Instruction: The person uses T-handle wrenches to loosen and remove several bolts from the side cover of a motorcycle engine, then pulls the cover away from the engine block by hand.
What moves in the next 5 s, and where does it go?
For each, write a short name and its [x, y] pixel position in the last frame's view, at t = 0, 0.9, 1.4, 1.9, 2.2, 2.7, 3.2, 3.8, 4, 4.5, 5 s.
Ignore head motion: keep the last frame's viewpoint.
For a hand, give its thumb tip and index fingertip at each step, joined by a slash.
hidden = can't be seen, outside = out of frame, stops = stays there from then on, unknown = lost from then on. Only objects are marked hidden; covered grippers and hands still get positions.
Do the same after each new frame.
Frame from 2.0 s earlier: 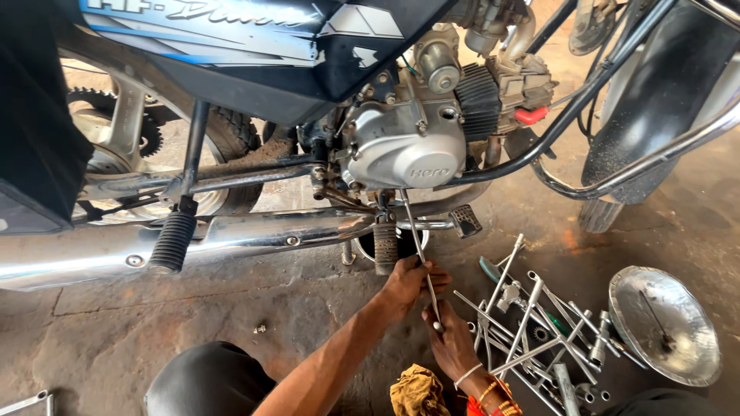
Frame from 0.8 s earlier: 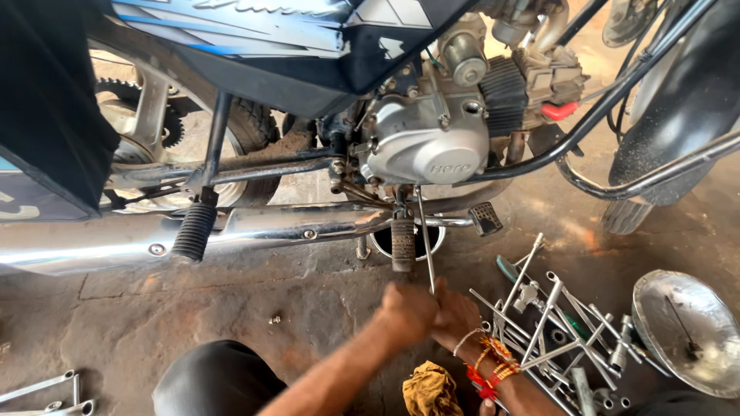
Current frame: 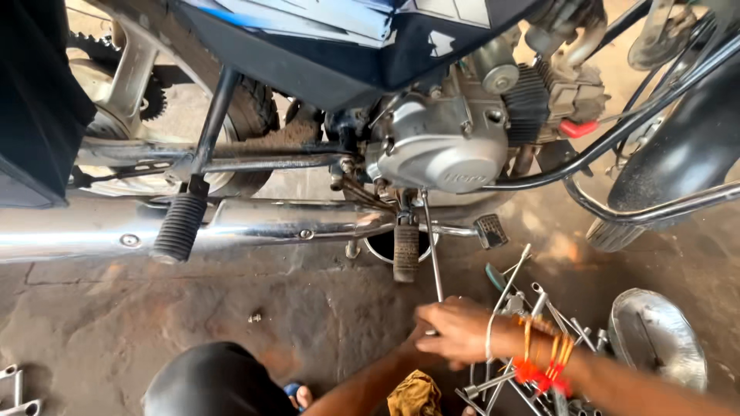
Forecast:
steel T-handle socket wrench: [434, 254] [449, 254] [450, 255] [448, 259] [450, 260] [443, 263] [445, 261] [447, 265] stops
left hand: [459, 345]/[462, 340] [452, 284]/[453, 280] [455, 280]/[464, 275] [438, 275]/[455, 273] [440, 276]/[456, 273] [449, 274]/[447, 269] [444, 272]/[443, 268] [447, 268]/[444, 263] [447, 268]/[445, 263] [447, 260]/[442, 258] [444, 257]/[443, 259]
right hand: [426, 343]/[437, 332] [450, 328]/[455, 309] [432, 359]/[425, 338] [449, 339]/[428, 347] [477, 333]/[430, 339] [424, 371]/[421, 353] [465, 340]/[431, 352] [477, 338]/[430, 347] [486, 330]/[429, 335] [437, 369]/[421, 346] [455, 352]/[460, 339]

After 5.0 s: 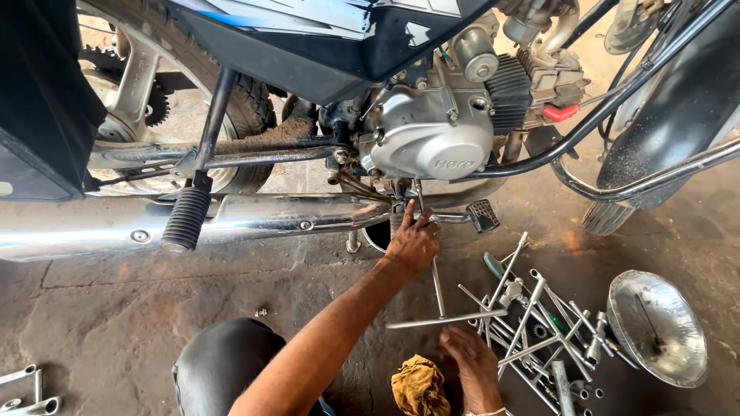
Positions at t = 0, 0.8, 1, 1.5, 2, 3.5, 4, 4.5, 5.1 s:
steel T-handle socket wrench: [434, 261] [438, 266] [439, 276] [399, 267] [391, 248] [380, 244] [388, 245] [395, 240] [392, 262]
left hand: [430, 250]/[428, 253] [430, 267]/[433, 267] [433, 277]/[438, 272] [394, 245]/[401, 256] [391, 222]/[387, 225] [399, 332]/[392, 319] [404, 306]/[409, 293] [404, 304]/[409, 291] [401, 305]/[391, 284]
right hand: [444, 340]/[449, 329] [434, 324]/[439, 334] [431, 337]/[436, 341] [397, 337]/[406, 337] [386, 300]/[396, 305] [394, 317]/[393, 318] [406, 315]/[422, 312] [363, 301]/[366, 304] [417, 322]/[387, 330]

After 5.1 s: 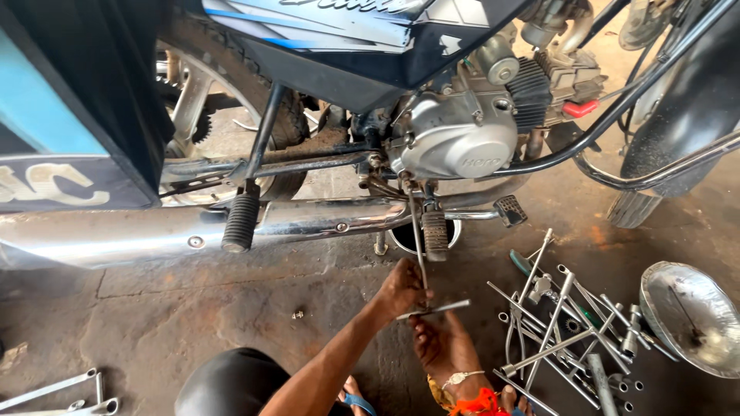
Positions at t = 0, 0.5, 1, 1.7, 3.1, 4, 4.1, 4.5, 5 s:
left hand: [430, 295]/[419, 275] [432, 299]/[417, 275] [431, 294]/[421, 265] [426, 268]/[435, 266] [432, 263]/[434, 264] [431, 258]/[431, 261] [430, 256]/[431, 260] [431, 274]/[433, 275] [436, 271]/[438, 270]
right hand: [447, 309]/[419, 318] [438, 316]/[434, 312] [437, 314]/[431, 310] [430, 307]/[429, 280] [401, 344]/[412, 363] [447, 312]/[429, 321] [446, 311]/[426, 321] [432, 315]/[425, 297] [391, 358]/[392, 360]

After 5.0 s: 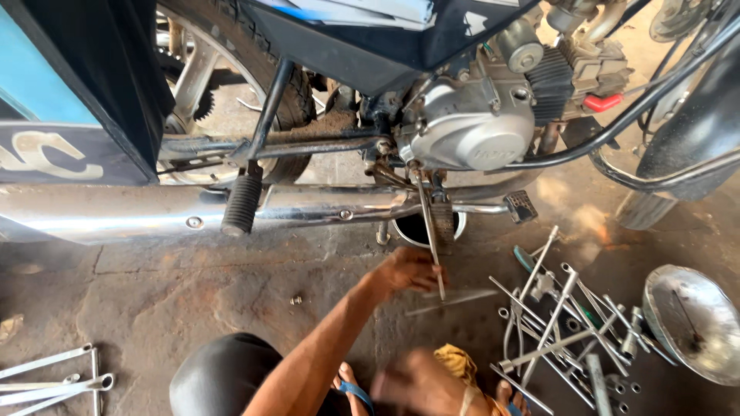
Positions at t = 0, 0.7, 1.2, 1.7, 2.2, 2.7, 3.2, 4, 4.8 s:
steel T-handle socket wrench: [432, 243] [431, 240] [429, 245] [431, 246] [427, 228] [415, 213] [417, 212] [425, 213] [417, 221]
left hand: [442, 266]/[443, 265] [439, 253]/[440, 258] [437, 254]/[437, 256] [442, 268]/[444, 273] [426, 224]/[434, 227] [422, 299]/[426, 250] [428, 286]/[431, 267] [472, 313]/[481, 286] [429, 261]/[432, 256]
right hand: [393, 351]/[393, 353] [433, 327]/[432, 328] [429, 322]/[433, 313] [430, 307]/[426, 309] [423, 289]/[436, 279] [405, 291]/[419, 266] [434, 290]/[455, 292] [381, 298]/[384, 289] [419, 302]/[412, 277]

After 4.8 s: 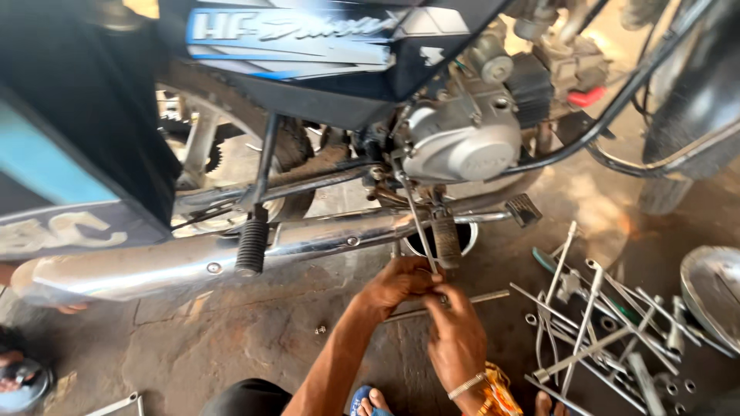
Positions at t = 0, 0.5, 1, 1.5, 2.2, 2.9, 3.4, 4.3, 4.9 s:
steel T-handle socket wrench: [423, 240] [423, 239] [421, 240] [422, 240] [424, 239] [428, 244] [424, 243] [459, 246] [431, 203]
left hand: [440, 278]/[444, 272] [440, 275]/[442, 275] [430, 260]/[434, 256] [430, 253]/[433, 251] [431, 251]/[436, 251] [433, 252]/[440, 252] [430, 248]/[438, 248] [463, 257]/[471, 254] [437, 208]/[448, 206]
right hand: [436, 321]/[425, 297] [438, 325]/[426, 302] [406, 370]/[421, 390] [423, 374]/[428, 381] [434, 351]/[430, 361] [463, 322]/[463, 308] [459, 351]/[456, 330] [474, 331]/[504, 291] [444, 262]/[456, 238]

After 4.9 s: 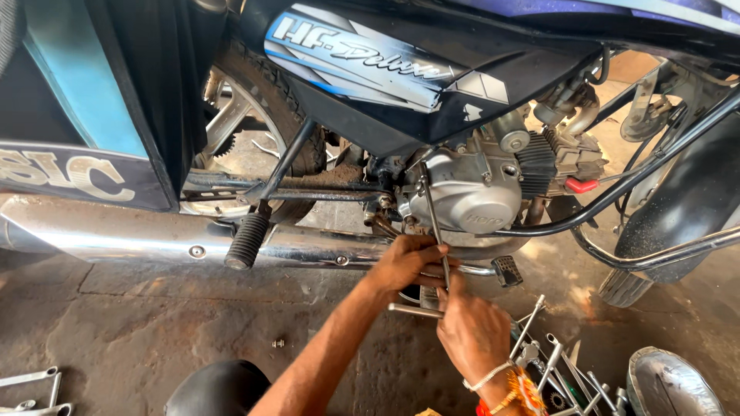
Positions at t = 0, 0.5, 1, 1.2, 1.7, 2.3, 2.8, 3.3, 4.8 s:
steel T-handle socket wrench: [439, 240] [439, 245] [436, 238] [432, 240] [443, 258] [441, 256] [443, 253] [443, 250] [445, 259]
left hand: [445, 245]/[453, 247] [444, 317]/[453, 292] [439, 320]/[446, 306] [448, 327]/[459, 311] [439, 283]/[440, 260] [449, 286]/[451, 285] [454, 282]/[457, 283] [451, 265]/[452, 265] [448, 263]/[458, 267]
right hand: [440, 296]/[454, 278] [458, 326]/[468, 319] [461, 331]/[474, 329] [435, 337]/[439, 331] [468, 330]/[438, 340] [448, 332]/[459, 323] [468, 336]/[467, 319] outside [465, 353]/[447, 357]

